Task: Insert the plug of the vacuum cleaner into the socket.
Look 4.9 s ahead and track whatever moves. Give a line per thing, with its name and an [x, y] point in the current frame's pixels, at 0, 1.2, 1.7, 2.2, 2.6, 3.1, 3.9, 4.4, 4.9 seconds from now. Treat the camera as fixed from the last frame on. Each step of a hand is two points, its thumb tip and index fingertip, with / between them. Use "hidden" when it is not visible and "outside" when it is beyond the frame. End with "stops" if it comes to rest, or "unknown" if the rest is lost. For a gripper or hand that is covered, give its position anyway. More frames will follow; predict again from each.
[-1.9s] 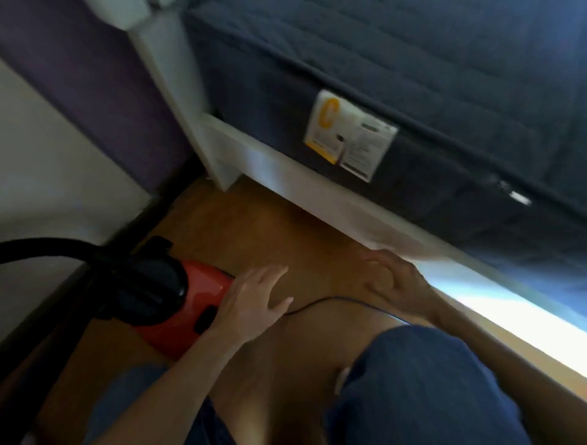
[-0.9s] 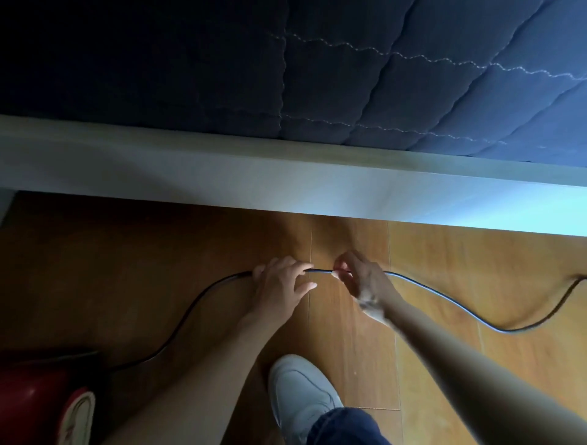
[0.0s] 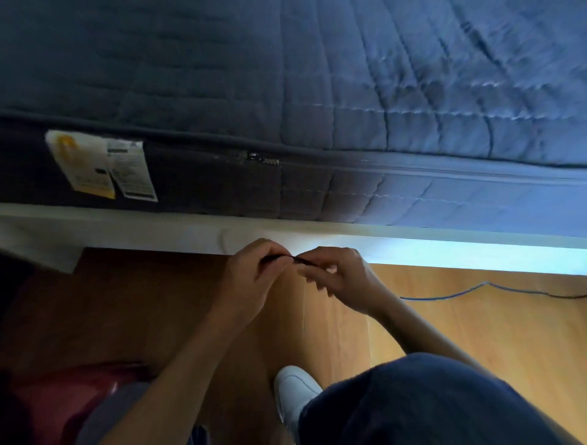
black power cord with plug: [295, 260] [52, 215] outside outside outside outside outside outside outside
left hand: [285, 258]/[291, 257] [114, 206]/[138, 200] outside outside outside outside outside outside unknown
right hand: [300, 269]/[294, 265] [150, 229]/[137, 235] outside outside outside unknown

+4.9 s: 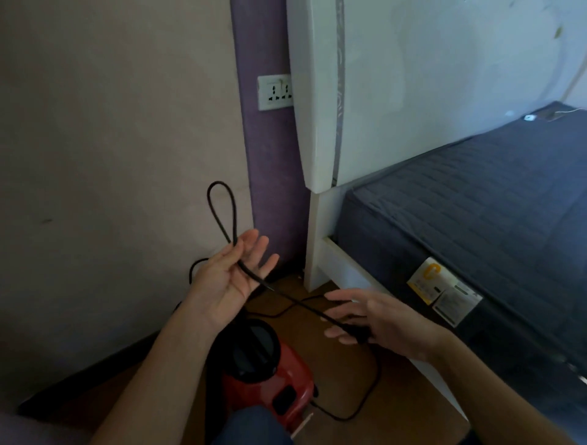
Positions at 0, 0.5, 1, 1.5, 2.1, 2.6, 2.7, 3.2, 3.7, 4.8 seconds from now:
black power cord with plug: [307, 307] [354, 272] [323, 208] [302, 138] [279, 107] [279, 104] [281, 102] [275, 99] stops
left hand: [245, 245]/[257, 235] [254, 291]/[259, 292] [260, 260]/[254, 250] [245, 132]/[233, 115] [204, 121]/[200, 78] stops
right hand: [352, 300]/[327, 301] [368, 264]/[361, 261] [316, 214]/[309, 224] [300, 143]/[297, 135] [282, 111]/[281, 110] [286, 111]/[287, 120] [286, 111]/[289, 120] [281, 106]/[285, 114] [282, 103]/[282, 112] [277, 100]/[281, 105]

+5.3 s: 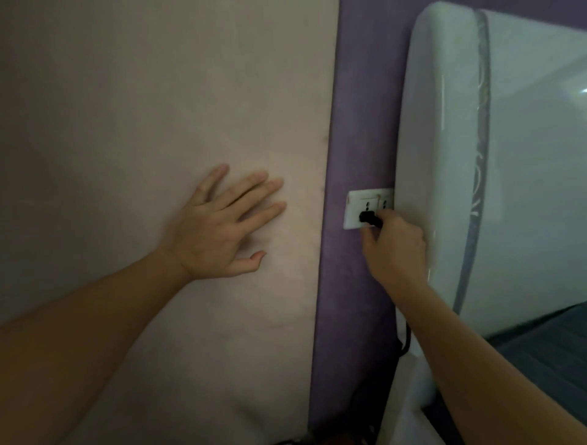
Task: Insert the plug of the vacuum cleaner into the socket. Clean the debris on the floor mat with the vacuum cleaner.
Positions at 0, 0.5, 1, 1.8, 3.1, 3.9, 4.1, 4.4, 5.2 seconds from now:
left hand: [261, 245]/[275, 199] [272, 219]/[261, 161] unknown
right hand: [369, 227]/[374, 221] [357, 184]/[358, 168] unknown

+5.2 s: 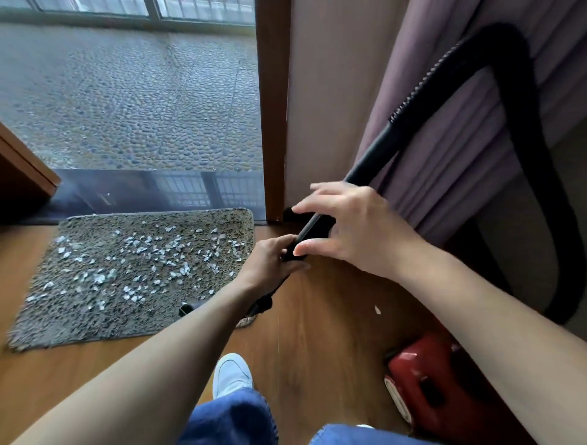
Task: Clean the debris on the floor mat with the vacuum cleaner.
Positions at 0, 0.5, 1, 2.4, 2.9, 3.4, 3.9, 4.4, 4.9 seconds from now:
black vacuum wand with floor nozzle and hose: [310, 234] [262, 279] [208, 312] [232, 340] [238, 387] [257, 382] [264, 381] [262, 376] [253, 371]
left hand: [307, 268]/[303, 249] [258, 297]/[261, 273] [236, 317]/[235, 329] [261, 361]/[255, 369] [272, 413]/[269, 420] [293, 411]/[291, 419] [303, 416]/[298, 420] [303, 417]/[298, 422] [288, 404]/[285, 411]
right hand: [292, 253]/[291, 208] [302, 290]/[295, 275] [242, 378]/[250, 357] [241, 409]/[246, 387] outside [383, 419]/[392, 390] [406, 433]/[435, 391] [391, 426]/[428, 385] outside/[301, 416]

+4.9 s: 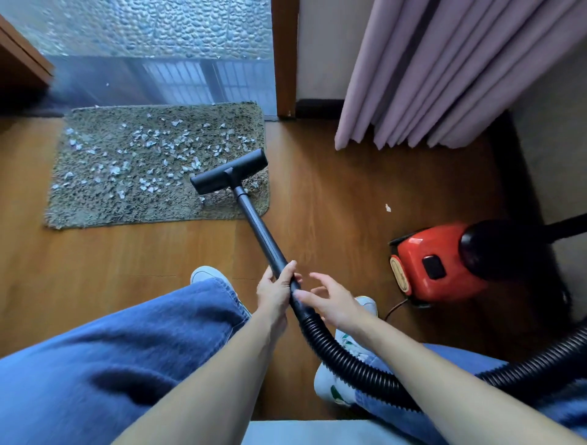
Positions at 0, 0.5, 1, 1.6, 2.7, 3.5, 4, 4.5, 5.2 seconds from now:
black vacuum wand with floor nozzle and hose: [264, 239] [234, 230] [236, 233] [245, 253] [236, 219] [229, 258] [202, 236] [202, 233] [246, 245]
left hand: [296, 264]/[293, 269] [263, 247]/[262, 254] [264, 245]/[263, 257] [277, 272]/[273, 281] [260, 229]/[257, 238] [260, 282]/[261, 287] [231, 250]/[233, 254] [233, 248]/[234, 253] [274, 268]/[272, 275]
right hand: [290, 290]/[307, 274] [243, 299]/[247, 289] [245, 312]/[244, 294] [261, 344]/[260, 321] [242, 275]/[243, 273] [250, 340]/[249, 334] [219, 299]/[219, 297] [221, 296]/[224, 292] [261, 328]/[262, 328]

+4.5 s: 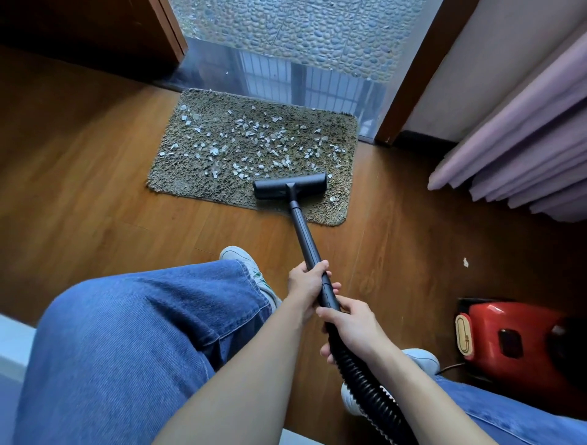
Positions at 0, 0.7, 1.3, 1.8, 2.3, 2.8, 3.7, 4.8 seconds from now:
black vacuum wand with floor nozzle and hose: [306, 242] [351, 269] [358, 246] [349, 226] [339, 254] [321, 257] [335, 190] [306, 256]
left hand: [327, 264]/[326, 268] [367, 298]/[364, 304] [370, 274]/[366, 278] [362, 252]/[360, 257] [353, 288]/[351, 293] [339, 287]/[338, 294] [348, 209]/[344, 214] [329, 280]/[325, 288]
right hand: [317, 310]/[317, 306] [350, 356]/[351, 356] [355, 320]/[356, 321] [352, 291]/[353, 297] [340, 339]/[341, 341] [332, 338]/[329, 333] [332, 237]/[330, 243] [319, 324]/[320, 325]

